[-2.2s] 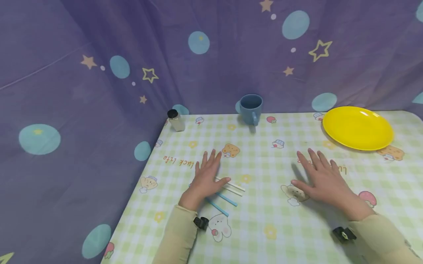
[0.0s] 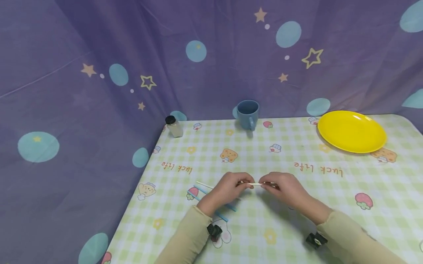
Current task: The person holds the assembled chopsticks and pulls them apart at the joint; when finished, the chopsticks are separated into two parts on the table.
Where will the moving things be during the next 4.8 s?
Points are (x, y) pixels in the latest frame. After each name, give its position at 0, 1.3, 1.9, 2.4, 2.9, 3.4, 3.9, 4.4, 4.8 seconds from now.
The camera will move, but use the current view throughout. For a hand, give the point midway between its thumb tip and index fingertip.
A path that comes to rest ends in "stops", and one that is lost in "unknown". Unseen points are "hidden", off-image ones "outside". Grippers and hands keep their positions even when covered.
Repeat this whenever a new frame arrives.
white chopstick tip half: (247, 183) (264, 164) (274, 163) stops
white chopstick handle half: (263, 184) (287, 188) (283, 193) (283, 194) (284, 194) (286, 194) stops
white chopstick tip half: (206, 186) (206, 186) (206, 186) (206, 186) (206, 186) (206, 186) (223, 189) (229, 189) (245, 186)
white chopstick handle half: (232, 196) (232, 196) (232, 196) (232, 196) (232, 196) (232, 196) (231, 195) (238, 191) (257, 185)
left hand: (248, 186) (257, 166) (264, 165) (262, 165) (240, 167) (217, 182) (210, 188) (215, 188) (229, 186)
right hand: (256, 185) (284, 190) (281, 195) (279, 194) (267, 189) (246, 193) (233, 199) (241, 191) (259, 186)

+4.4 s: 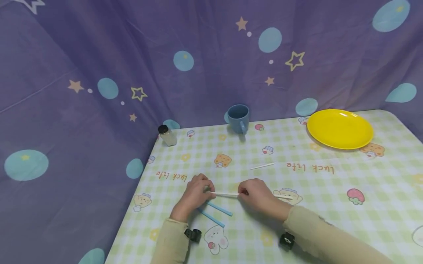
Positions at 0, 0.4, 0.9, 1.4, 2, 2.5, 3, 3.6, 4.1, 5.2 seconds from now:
white chopstick tip half: (213, 193) (226, 189) (244, 188) (255, 186) (257, 186) (258, 186) (252, 184) (250, 175) (257, 168) (266, 167)
white chopstick handle half: (231, 195) (249, 188) (269, 188) (273, 188) (272, 188) (272, 188) (282, 185) (285, 184) (277, 186) (273, 192)
left hand: (210, 194) (223, 191) (244, 193) (260, 190) (261, 189) (261, 189) (255, 185) (249, 177) (249, 172) (256, 169)
right hand: (235, 195) (252, 189) (269, 190) (266, 191) (264, 190) (265, 190) (272, 189) (277, 183) (276, 189) (272, 192)

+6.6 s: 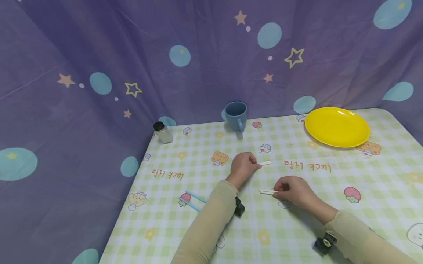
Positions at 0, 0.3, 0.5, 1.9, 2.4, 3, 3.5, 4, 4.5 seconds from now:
blue chopstick tip half: (196, 196) (196, 196) (196, 196) (196, 196) (202, 199) (218, 193) (240, 188) (251, 187) (258, 187)
blue chopstick handle half: (221, 210) (221, 210) (221, 210) (221, 210) (220, 206) (238, 193) (263, 185) (268, 186) (271, 187)
left hand: (254, 165) (253, 165) (247, 164) (195, 197) (197, 198) (212, 192) (236, 189) (251, 188) (259, 189)
right hand: (269, 194) (269, 193) (267, 191) (222, 213) (224, 209) (243, 193) (266, 184) (267, 187) (263, 189)

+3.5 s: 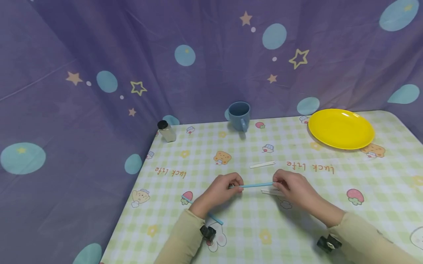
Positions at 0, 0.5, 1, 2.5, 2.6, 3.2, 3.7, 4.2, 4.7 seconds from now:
blue chopstick tip half: (243, 186) (253, 186) (261, 186) (254, 176) (254, 174) (260, 168) (265, 167) stops
blue chopstick handle half: (266, 184) (270, 186) (273, 187) (282, 181) (281, 182) (274, 187) stops
left hand: (238, 188) (254, 188) (261, 188) (252, 176) (252, 175) (250, 170) (254, 170) stops
right hand: (269, 184) (270, 187) (265, 188) (278, 182) (277, 183) (274, 189) (272, 189) stops

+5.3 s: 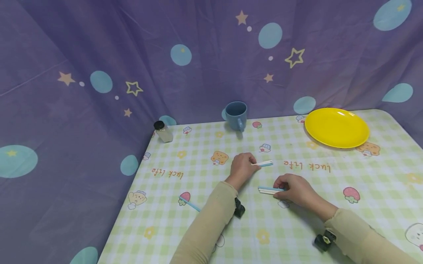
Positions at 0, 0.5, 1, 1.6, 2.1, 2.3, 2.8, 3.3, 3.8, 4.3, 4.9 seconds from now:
blue chopstick tip half: (188, 203) (188, 203) (188, 203) (188, 203) (188, 203) (188, 203) (188, 203) (192, 205) (194, 204) (210, 198) (235, 193)
blue chopstick handle half: hidden hidden hidden (213, 219) (213, 219) (213, 219) (213, 219) (211, 217) (214, 212) (234, 197) (258, 190)
left hand: (253, 166) (252, 166) (249, 164) (224, 170) (201, 183) (196, 188) (188, 203) (187, 205) (188, 205) (204, 200) (234, 194)
right hand: (269, 193) (269, 193) (269, 188) (256, 186) (239, 196) (230, 203) (216, 216) (214, 225) (219, 216) (239, 198) (262, 190)

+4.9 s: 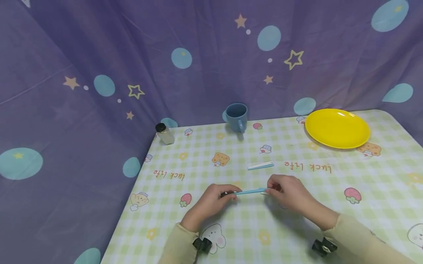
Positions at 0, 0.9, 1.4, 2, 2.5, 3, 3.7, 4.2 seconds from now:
blue chopstick tip half: (235, 193) (257, 189) (257, 188) (250, 183) (245, 177) (255, 169) (263, 169) (265, 168)
blue chopstick handle half: (258, 191) (272, 189) (271, 188) (281, 183) (281, 179) (273, 183) (267, 186) (268, 186)
left hand: (235, 195) (258, 189) (258, 189) (249, 184) (244, 177) (246, 172) (251, 171) (253, 170)
right hand: (263, 191) (262, 190) (262, 189) (272, 186) (278, 181) (272, 185) (268, 187) (268, 187)

